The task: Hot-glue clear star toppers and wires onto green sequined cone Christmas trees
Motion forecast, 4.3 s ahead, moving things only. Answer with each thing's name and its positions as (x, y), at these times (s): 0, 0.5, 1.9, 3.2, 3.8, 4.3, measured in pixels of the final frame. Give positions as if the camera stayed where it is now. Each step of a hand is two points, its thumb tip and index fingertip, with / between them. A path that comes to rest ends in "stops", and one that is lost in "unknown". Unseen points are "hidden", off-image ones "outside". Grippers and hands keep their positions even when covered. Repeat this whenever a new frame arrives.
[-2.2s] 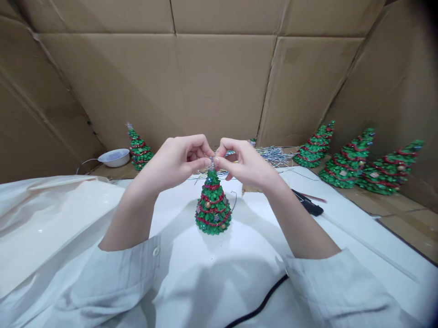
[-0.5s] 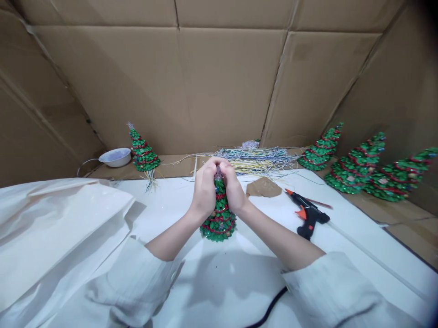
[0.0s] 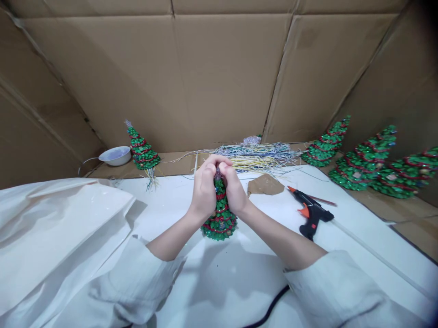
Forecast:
right hand: (220, 163)/(221, 179) (221, 161)/(211, 178) (220, 163)/(218, 178) (221, 158)/(212, 180) (222, 160)/(213, 178) (221, 161)/(219, 178)

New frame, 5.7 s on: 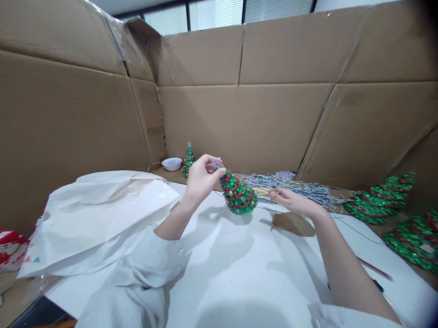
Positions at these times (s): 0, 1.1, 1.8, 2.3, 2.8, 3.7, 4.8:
green cone Christmas tree with clear star topper and wires: (237, 192) (275, 175) (256, 190) (259, 191) (262, 191) (266, 192) (271, 186)
left hand: (225, 170)/(221, 164) (267, 208)/(262, 191) (261, 215)/(262, 206) (258, 215)/(260, 194) (254, 175)/(260, 172) (257, 173)/(263, 175) (258, 185)/(266, 171)
right hand: (268, 195)/(265, 198) (281, 173)/(291, 165) (279, 174)/(267, 168) (278, 174)/(270, 177) (279, 175)/(272, 174) (287, 179)/(277, 179) (300, 176)/(285, 168)

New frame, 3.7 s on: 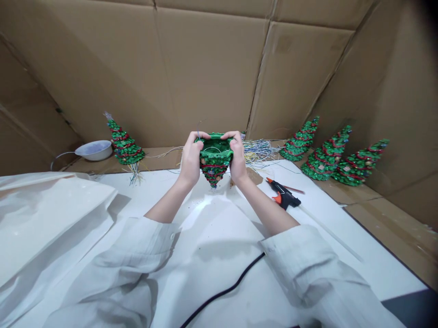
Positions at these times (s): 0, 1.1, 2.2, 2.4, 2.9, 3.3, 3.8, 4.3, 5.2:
green cone Christmas tree with clear star topper and wires: (215, 159) (213, 150) (214, 159) (214, 159) (216, 160) (217, 158) (213, 161) stops
left hand: (201, 139)/(208, 140) (192, 152)/(207, 133) (203, 144)/(202, 149) (203, 144)/(201, 149) (209, 151)/(208, 148) (208, 158)/(213, 147) (209, 160)/(214, 150) (209, 164)/(212, 156) (200, 171)/(203, 175)
right hand: (232, 139)/(224, 141) (240, 131)/(226, 126) (233, 140)/(222, 140) (232, 140)/(222, 141) (236, 143)/(226, 140) (226, 169)/(220, 144) (215, 162)/(213, 143) (212, 163)/(214, 143) (208, 170)/(208, 142)

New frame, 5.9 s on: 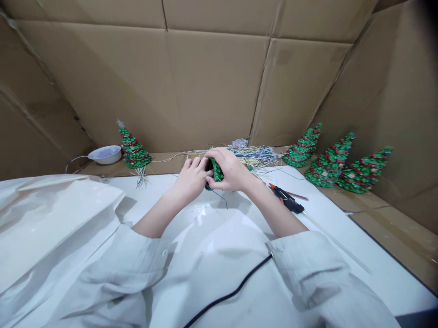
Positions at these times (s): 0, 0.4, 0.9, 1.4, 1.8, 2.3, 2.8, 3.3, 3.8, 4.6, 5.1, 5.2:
green cone Christmas tree with clear star topper and wires: (218, 172) (216, 166) (217, 167) (222, 165) (226, 170) (224, 156) (220, 167) (214, 172) (215, 171) (212, 175) (207, 173) (207, 172)
left hand: (206, 175)/(210, 177) (207, 173)/(209, 177) (203, 172)/(208, 170) (207, 174)/(208, 178) (203, 161)/(201, 164) (176, 131)/(175, 137) (170, 141)/(186, 138) (181, 153)/(202, 152) (184, 159)/(205, 153) (186, 164)/(204, 161) (188, 171)/(206, 168) (186, 165)/(202, 161)
right hand: (210, 179)/(204, 159) (212, 175)/(206, 157) (212, 175)/(206, 157) (216, 168)/(213, 144) (221, 159)/(220, 139) (228, 165)/(229, 135) (232, 197)/(235, 159) (225, 203)/(229, 165) (224, 200)/(232, 163) (216, 210)/(225, 169) (208, 205)/(220, 165) (209, 199)/(220, 162)

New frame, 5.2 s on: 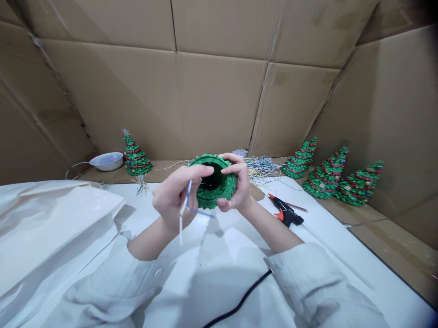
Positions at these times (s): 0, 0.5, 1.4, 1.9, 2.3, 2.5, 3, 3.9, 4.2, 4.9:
green cone Christmas tree with clear star topper and wires: (212, 181) (228, 175) (202, 160) (222, 185) (220, 196) (217, 200) (211, 208) (205, 215) (205, 212) (208, 209)
left hand: (195, 175)/(210, 172) (232, 194)/(226, 172) (183, 150)/(193, 149) (218, 179)/(220, 186) (197, 165)/(196, 166) (195, 154)/(201, 151) (202, 170)/(203, 176) (209, 174)/(204, 179) (209, 172)/(205, 177) (206, 163)/(219, 161)
right hand: (212, 208)/(223, 172) (229, 159)/(235, 154) (222, 191)/(221, 139) (217, 164)/(219, 165) (211, 171)/(214, 173) (204, 178)/(208, 179) (190, 197)/(192, 185) (202, 191)/(191, 192) (210, 187)/(195, 186) (211, 165)/(207, 175)

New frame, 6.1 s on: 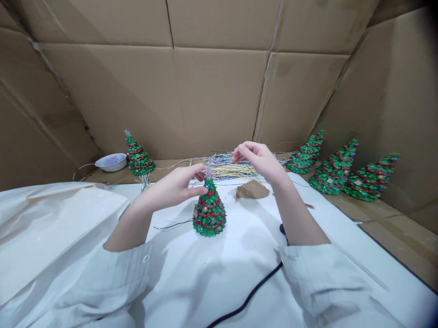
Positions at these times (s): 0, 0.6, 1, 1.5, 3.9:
green cone Christmas tree with clear star topper and wires: (209, 210) (208, 208) (201, 195) (196, 193) (200, 192)
left hand: (209, 189)/(210, 181) (208, 175)/(204, 178) (200, 165)/(198, 166) (198, 170)/(195, 169) (195, 173)/(192, 171)
right hand: (237, 145)/(235, 157) (248, 145)/(249, 154) (247, 152)/(248, 160) (237, 163)/(239, 163) (268, 154)/(270, 154)

